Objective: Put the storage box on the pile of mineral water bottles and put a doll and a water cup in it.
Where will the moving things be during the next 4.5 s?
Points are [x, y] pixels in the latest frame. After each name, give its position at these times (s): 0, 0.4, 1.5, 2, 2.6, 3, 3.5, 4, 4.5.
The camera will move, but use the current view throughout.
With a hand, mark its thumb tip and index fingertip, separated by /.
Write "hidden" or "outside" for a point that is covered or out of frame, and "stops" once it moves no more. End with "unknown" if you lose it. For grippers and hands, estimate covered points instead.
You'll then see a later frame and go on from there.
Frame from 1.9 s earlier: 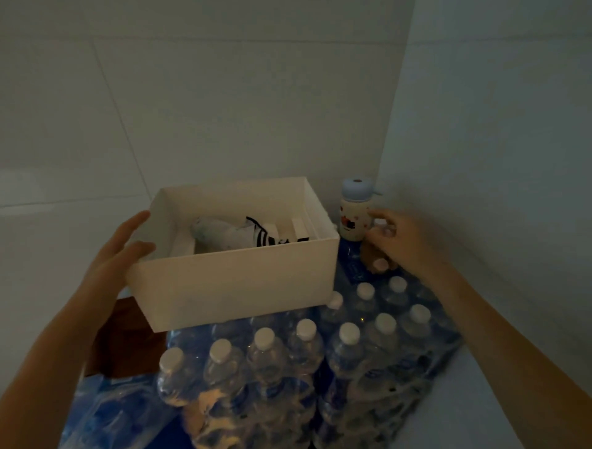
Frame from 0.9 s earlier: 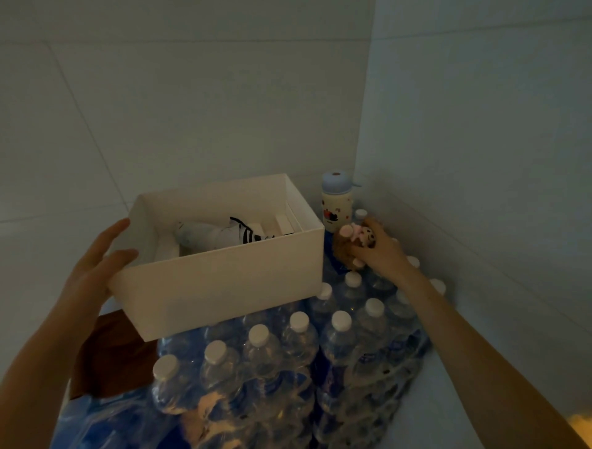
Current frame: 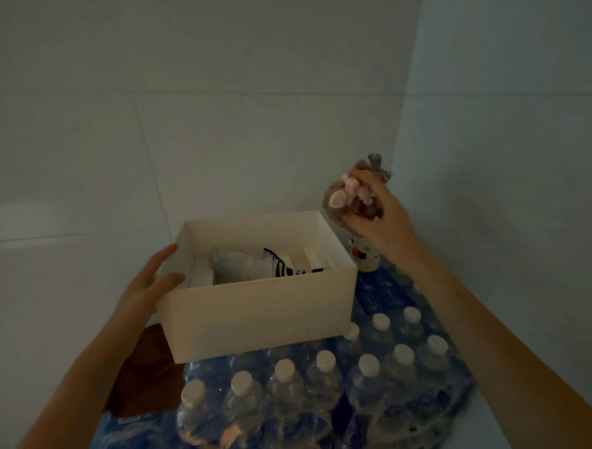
small brown and pink plush doll: [354, 194] [240, 222] [227, 279] [227, 279] [227, 279] [227, 279] [227, 279] hidden hidden
cream water cup with blue lid: [364, 253] [364, 253] [364, 253] [364, 253] [365, 235] [366, 210] [282, 187] [219, 237] [208, 253]
right hand: [340, 215]/[348, 176] [237, 248]/[225, 209] [266, 218]/[259, 208] [373, 249]/[377, 240] [351, 252]/[366, 239] [351, 229]/[368, 213] [276, 206]/[287, 187] [212, 253]/[225, 240] [193, 265]/[216, 261]

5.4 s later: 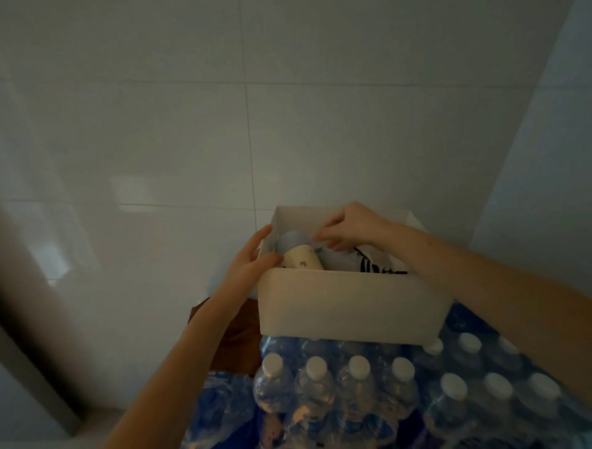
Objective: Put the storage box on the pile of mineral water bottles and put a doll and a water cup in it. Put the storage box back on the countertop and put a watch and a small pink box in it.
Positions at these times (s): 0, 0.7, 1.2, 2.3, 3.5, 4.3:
white storage box: [353, 278] [353, 278] [353, 273] [197, 281] hidden hidden
small brown and pink plush doll: hidden hidden hidden [210, 298] outside hidden
cream water cup with blue lid: [299, 254] [299, 254] [300, 253] [134, 292] hidden hidden
left hand: [280, 253]/[271, 224] [278, 259]/[277, 224] [285, 264]/[282, 221] [78, 333]/[63, 248] unknown
right hand: [311, 238]/[321, 238] [427, 265]/[413, 244] [419, 273]/[413, 228] [295, 272]/[278, 205] outside unknown

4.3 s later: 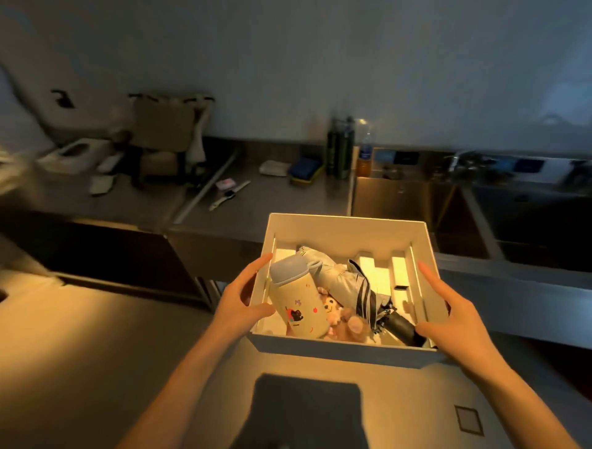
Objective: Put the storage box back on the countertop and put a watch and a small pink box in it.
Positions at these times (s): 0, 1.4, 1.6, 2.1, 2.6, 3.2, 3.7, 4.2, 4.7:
white storage box: [347, 287] [261, 175] [269, 179] [271, 187] [271, 188] [272, 187] [269, 183] stops
small brown and pink plush doll: [342, 319] [259, 190] [266, 193] [269, 201] stops
cream water cup with blue lid: [299, 296] [239, 180] [248, 183] [251, 190] stops
left hand: [278, 302]/[269, 252] [226, 183]/[225, 159] [235, 185]/[236, 162] [240, 194]/[241, 169] [237, 192]/[239, 174] [237, 189]/[239, 173] [238, 188]/[239, 175] [220, 184]/[221, 176] [217, 191]/[217, 186]
right hand: [411, 325]/[421, 261] [287, 189]/[292, 160] [292, 192]/[299, 165] [293, 198]/[302, 176] [295, 196]/[300, 179] [295, 199]/[301, 181] [292, 189]/[298, 173] [236, 178]/[239, 174] [226, 182]/[235, 176]

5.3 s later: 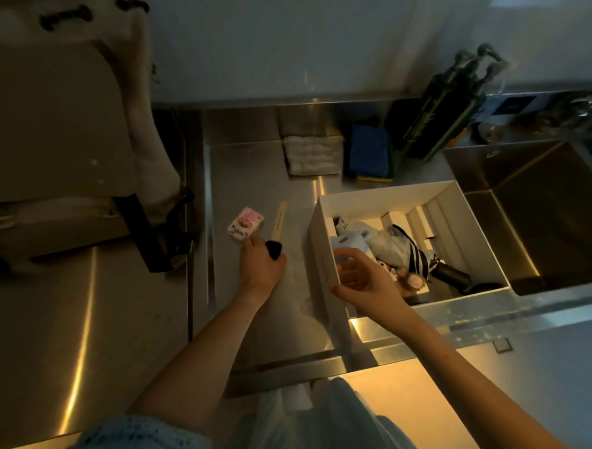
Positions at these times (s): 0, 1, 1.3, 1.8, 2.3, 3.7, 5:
smartwatch with beige strap: [273, 248] [359, 223] [417, 219] [415, 243] [414, 246] [431, 242] [431, 242]
small pink box: [245, 224] [245, 224] [245, 224] [245, 224] [245, 224] [245, 224] [266, 230]
left hand: [281, 252]/[268, 249] [381, 240]/[369, 209] [443, 235]/[436, 206] [435, 254]/[426, 232] [431, 255]/[420, 233] [272, 239]/[263, 235] [276, 244]/[261, 228]
right hand: [330, 282]/[331, 256] [423, 257]/[424, 235] [488, 247]/[493, 222] [466, 262]/[471, 232] [464, 261]/[472, 232] [322, 264]/[326, 235] [326, 259]/[328, 237]

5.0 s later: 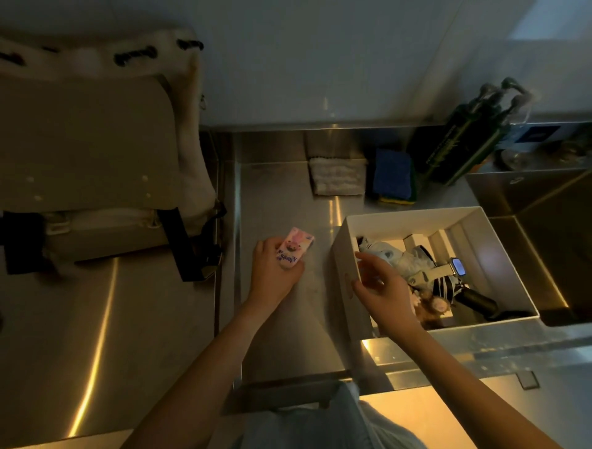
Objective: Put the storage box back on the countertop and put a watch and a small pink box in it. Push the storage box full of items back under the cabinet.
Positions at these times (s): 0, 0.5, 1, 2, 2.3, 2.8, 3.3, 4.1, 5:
white storage box: [433, 274] [433, 274] [433, 274] [433, 274] [441, 278] [434, 275] [471, 228] outside outside
small brown and pink plush doll: [432, 306] [432, 306] [432, 306] [432, 306] [434, 305] [428, 303] [465, 267] outside outside
cream water cup with blue lid: [400, 293] [400, 293] [400, 293] [400, 293] [402, 293] [396, 292] [421, 261] outside outside
smartwatch with beige strap: [456, 268] [456, 268] [456, 268] [456, 268] [459, 269] [455, 269] [485, 208] outside outside
small pink box: [294, 246] [354, 236] [432, 259] [434, 268] [433, 269] [427, 267] [462, 221] outside outside
left hand: [303, 261]/[289, 244] [362, 257]/[346, 228] [431, 274]/[419, 244] [392, 275]/[377, 245] [389, 292]/[361, 256] [362, 295]/[365, 256] [363, 268]/[367, 206] unknown
right hand: [353, 278]/[355, 256] [383, 271]/[385, 248] [485, 269]/[484, 252] [500, 275]/[498, 250] [493, 284]/[493, 251] [504, 288]/[490, 245] [552, 233]/[559, 169] outside outside

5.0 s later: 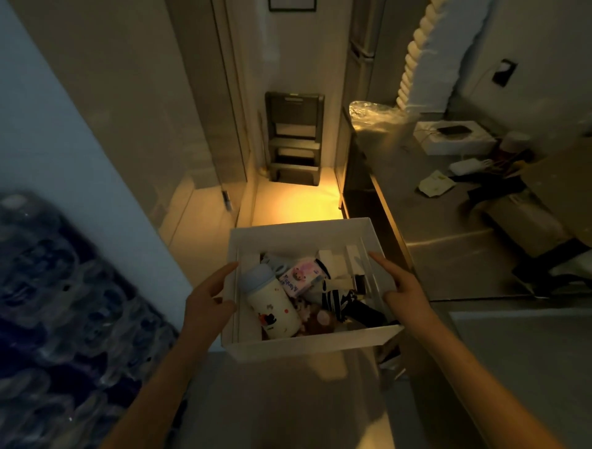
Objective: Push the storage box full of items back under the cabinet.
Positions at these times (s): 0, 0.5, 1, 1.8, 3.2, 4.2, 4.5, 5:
white storage box: [310, 287] [305, 225] [293, 144] [310, 75] [379, 70] [305, 107] [303, 145] [320, 194]
small brown and pink plush doll: [315, 318] [312, 250] [296, 163] [312, 90] [366, 79] [299, 115] [297, 149] [314, 196]
cream water cup with blue lid: [270, 302] [278, 234] [271, 145] [295, 75] [360, 29] [312, 77] [312, 120] [324, 169]
smartwatch with beige strap: [357, 284] [343, 222] [319, 143] [328, 76] [381, 98] [287, 130] [287, 162] [309, 212]
small pink box: [302, 276] [299, 218] [288, 139] [308, 74] [383, 66] [309, 104] [307, 142] [323, 192]
left hand: [229, 305]/[236, 263] [245, 242]/[246, 209] [251, 152]/[251, 131] [285, 80]/[284, 65] [381, 70]/[394, 52] [322, 105]/[332, 100] [319, 141]/[327, 139] [332, 187]/[339, 185]
right hand: [384, 298]/[370, 253] [364, 231]/[352, 196] [334, 150]/[330, 127] [341, 83]/[338, 65] [366, 91]/[385, 71] [277, 116]/[286, 110] [278, 151]/[287, 148] [300, 202]/[310, 202]

